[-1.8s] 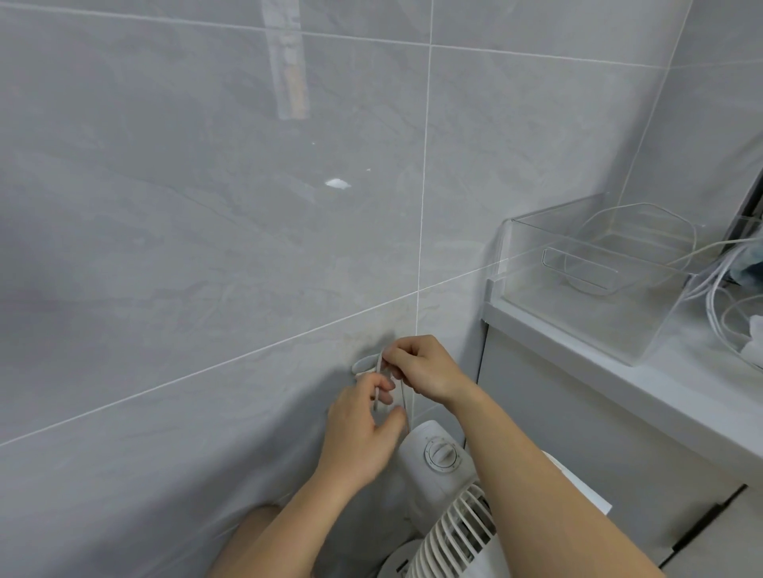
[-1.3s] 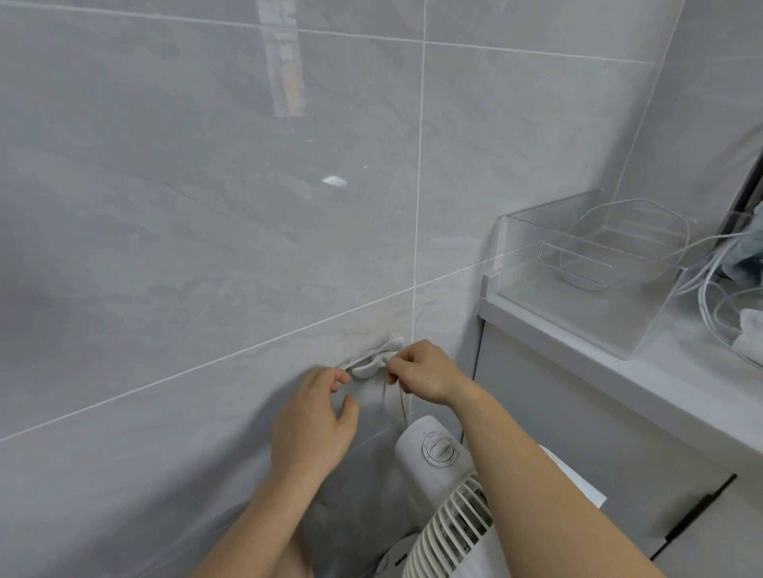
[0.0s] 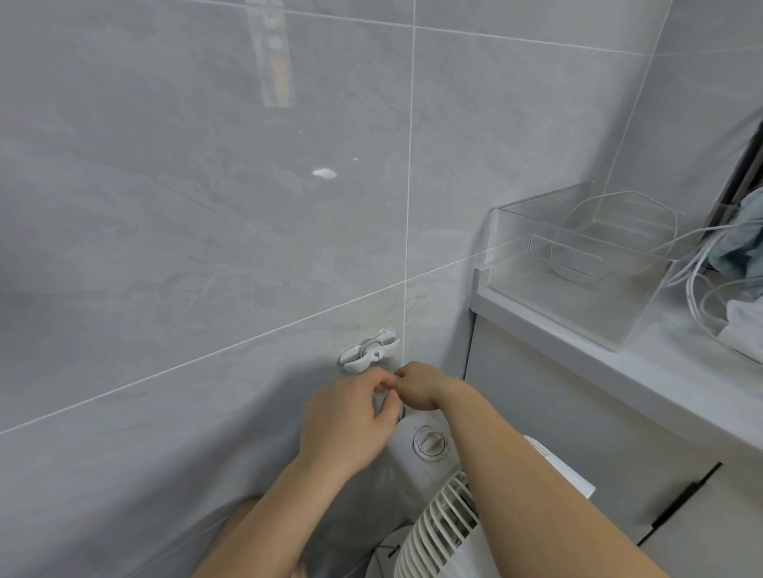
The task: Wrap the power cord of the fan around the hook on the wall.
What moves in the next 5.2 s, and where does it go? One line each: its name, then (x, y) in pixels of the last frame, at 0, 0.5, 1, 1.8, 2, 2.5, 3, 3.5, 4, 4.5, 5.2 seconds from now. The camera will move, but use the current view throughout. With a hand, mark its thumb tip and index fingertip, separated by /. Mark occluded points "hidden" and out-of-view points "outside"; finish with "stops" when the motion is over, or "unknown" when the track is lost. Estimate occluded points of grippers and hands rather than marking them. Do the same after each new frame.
white fan power cord: (371, 348) (390, 368) (396, 353) (392, 335) (392, 335) (394, 328) (388, 349) (357, 329) (349, 349) (364, 384) (371, 349)
left hand: (392, 391)/(396, 377) (388, 412)/(390, 367) (387, 402)/(382, 393) (383, 405)/(381, 406) (387, 409)/(384, 402) (394, 398)/(399, 383) (412, 393)/(432, 372) (347, 351)/(360, 344) (339, 393)/(346, 383) (378, 409)/(386, 408) (393, 412)/(389, 401)
right hand: (382, 377)/(392, 397) (390, 355)/(412, 372) (409, 343)/(413, 358) (403, 333)/(409, 343) (410, 332)/(418, 346) (396, 328)/(398, 341) (389, 300)/(378, 328) (379, 310)/(369, 321) (373, 384)/(380, 391) (378, 380)/(384, 398) (371, 382)/(381, 404)

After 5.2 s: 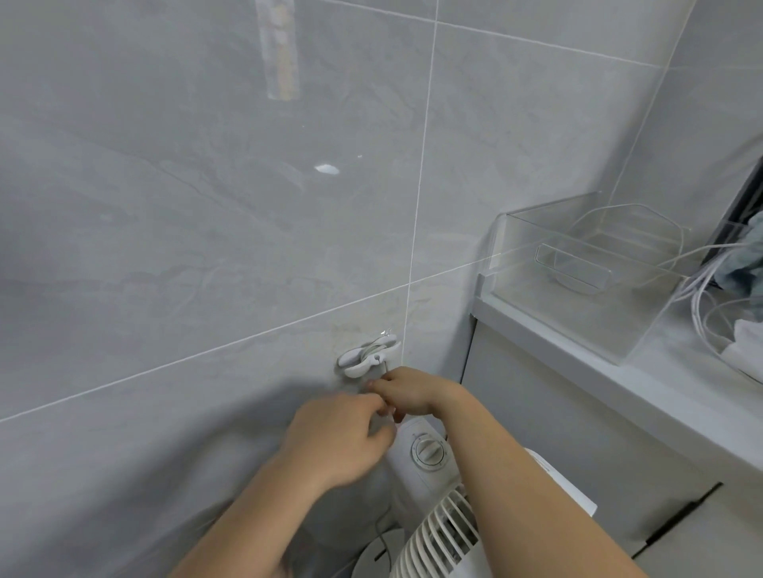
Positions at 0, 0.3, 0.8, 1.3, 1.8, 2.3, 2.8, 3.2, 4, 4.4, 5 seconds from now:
white fan power cord: (372, 353) (388, 346) (391, 379) (391, 366) (392, 359) (386, 343) (401, 351) (368, 346) (360, 354) (356, 355) (345, 396)
left hand: (393, 420)/(388, 407) (385, 384)/(388, 377) (389, 399)/(373, 407) (392, 394)/(370, 395) (384, 405)/(365, 419) (386, 405)/(366, 427) (428, 405)/(433, 396) (370, 365)/(373, 365) (352, 406)/(345, 375) (348, 403)/(343, 376) (357, 413)/(354, 388)
right hand: (370, 386)/(380, 410) (381, 383)/(395, 403) (399, 385)/(417, 409) (406, 357)/(429, 371) (414, 327)/(410, 355) (406, 318)/(405, 346) (397, 328)/(386, 350) (393, 330)/(377, 346) (372, 407)/(376, 416) (371, 369)/(377, 387) (354, 388)/(351, 373)

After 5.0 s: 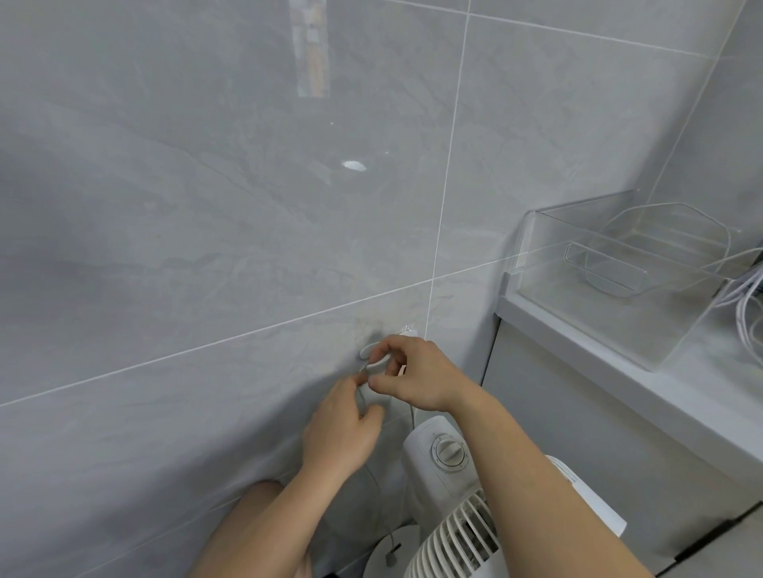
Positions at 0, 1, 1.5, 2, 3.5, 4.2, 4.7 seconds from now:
white fan power cord: (364, 387) (395, 369) (400, 364) (412, 358) (409, 347) (380, 348) (394, 346)
left hand: (375, 404)/(373, 380) (393, 397)/(408, 377) (384, 400)/(388, 394) (392, 421)/(394, 414) (435, 405)/(435, 371) (366, 410)/(367, 387) (395, 394)/(410, 373)
right hand: (373, 380)/(371, 364) (407, 393)/(418, 408) (418, 366)/(432, 386) (437, 349)/(425, 355) (417, 305)/(397, 335) (399, 382)/(407, 401) (414, 399)/(410, 404)

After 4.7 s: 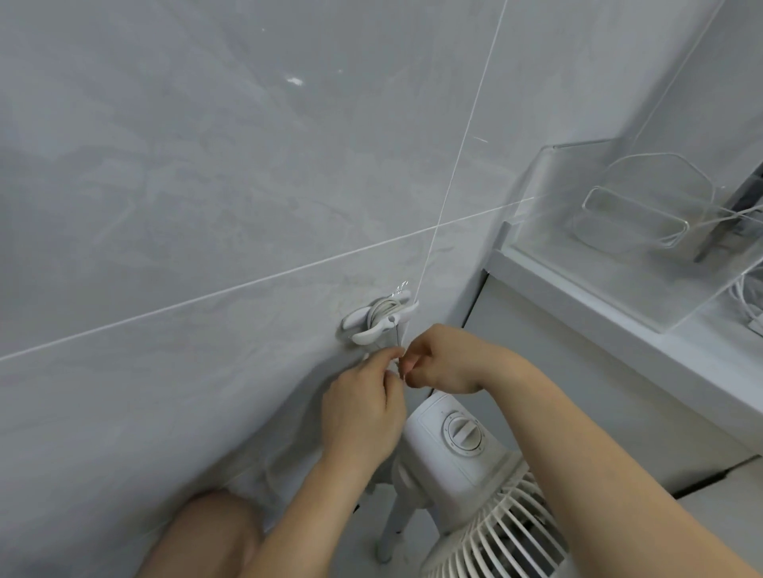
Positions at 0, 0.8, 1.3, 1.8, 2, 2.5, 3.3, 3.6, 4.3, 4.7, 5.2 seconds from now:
white fan power cord: (381, 312) (394, 335) (440, 358) (403, 302) (400, 303) (390, 305) (372, 309) (373, 308) (377, 312) (380, 314) (384, 314)
left hand: (388, 372)/(403, 345) (412, 384)/(413, 341) (409, 362)/(419, 328) (414, 378)/(391, 319) (409, 385)/(392, 331) (447, 384)/(446, 349) (388, 354)/(385, 339) (382, 360)/(369, 335) (391, 381)/(378, 357) (407, 398)/(416, 367) (411, 400)/(418, 351)
right hand: (408, 375)/(401, 380) (401, 345)/(421, 366) (419, 321)/(434, 335) (418, 292)/(435, 313) (413, 281)/(425, 305) (422, 276)/(404, 306) (396, 293)/(393, 313) (388, 308)/(400, 341) (389, 366)/(393, 380) (394, 391)/(393, 387) (402, 353)/(410, 372)

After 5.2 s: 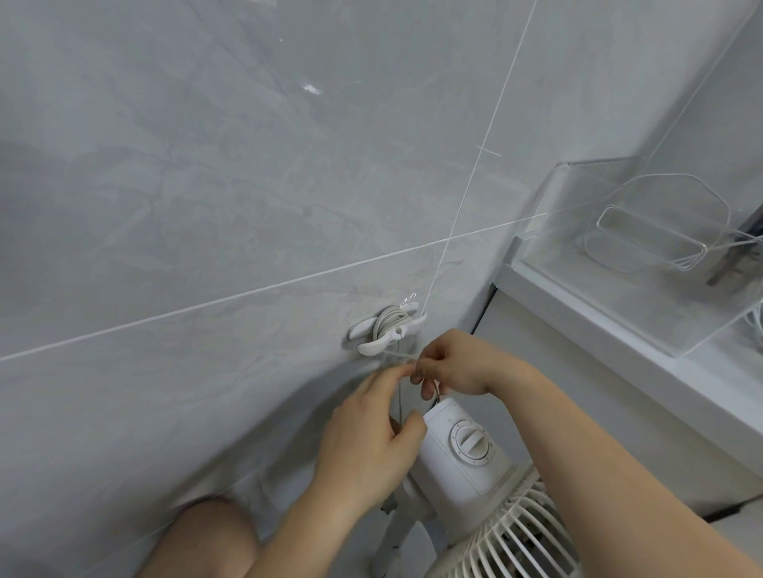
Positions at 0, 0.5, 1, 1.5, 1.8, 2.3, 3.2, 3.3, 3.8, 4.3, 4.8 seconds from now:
left hand: (415, 415)/(425, 365) (411, 407)/(404, 345) (406, 405)/(396, 344) (403, 402)/(401, 365) (399, 397)/(402, 375) (410, 390)/(414, 357) (432, 399)/(429, 349) (430, 394)/(426, 347) (372, 368)/(367, 378) (365, 381)/(369, 373) (387, 413)/(399, 371)
right hand: (407, 366)/(415, 385) (410, 342)/(428, 366) (426, 333)/(426, 353) (430, 298)/(452, 331) (431, 289)/(434, 316) (410, 293)/(401, 321) (404, 308)/(398, 319) (405, 308)/(399, 321) (406, 305)/(394, 321) (398, 384)/(400, 402) (391, 365)/(380, 365)

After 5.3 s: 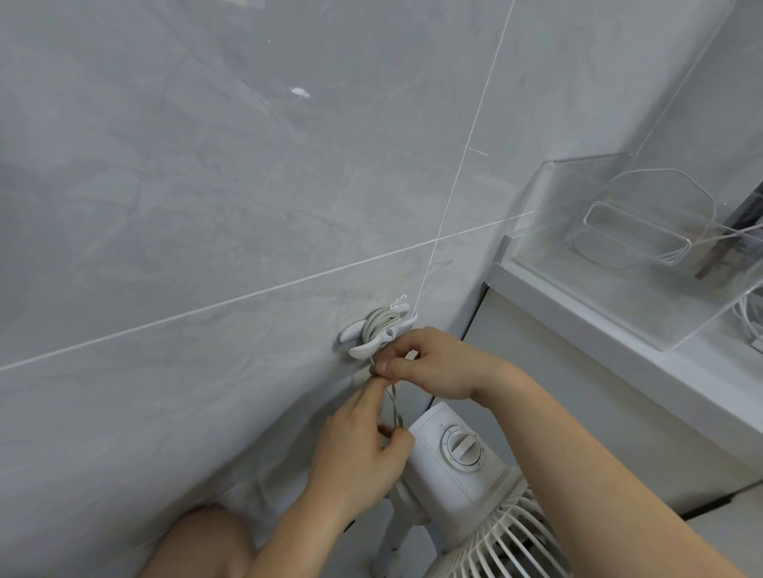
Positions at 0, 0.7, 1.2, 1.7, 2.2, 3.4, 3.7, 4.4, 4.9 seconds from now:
left hand: (401, 429)/(406, 369) (393, 404)/(401, 376) (398, 415)/(403, 372) (402, 423)/(408, 385) (406, 422)/(415, 390) (368, 386)/(363, 373) (388, 402)/(371, 374) (410, 403)/(388, 347) (391, 402)/(391, 365)
right hand: (376, 363)/(376, 373) (382, 350)/(411, 384) (406, 335)/(437, 360) (418, 309)/(436, 327) (406, 309)/(423, 320) (419, 318)/(428, 350) (397, 364)/(403, 394) (390, 397)/(381, 406) (400, 347)/(415, 372)

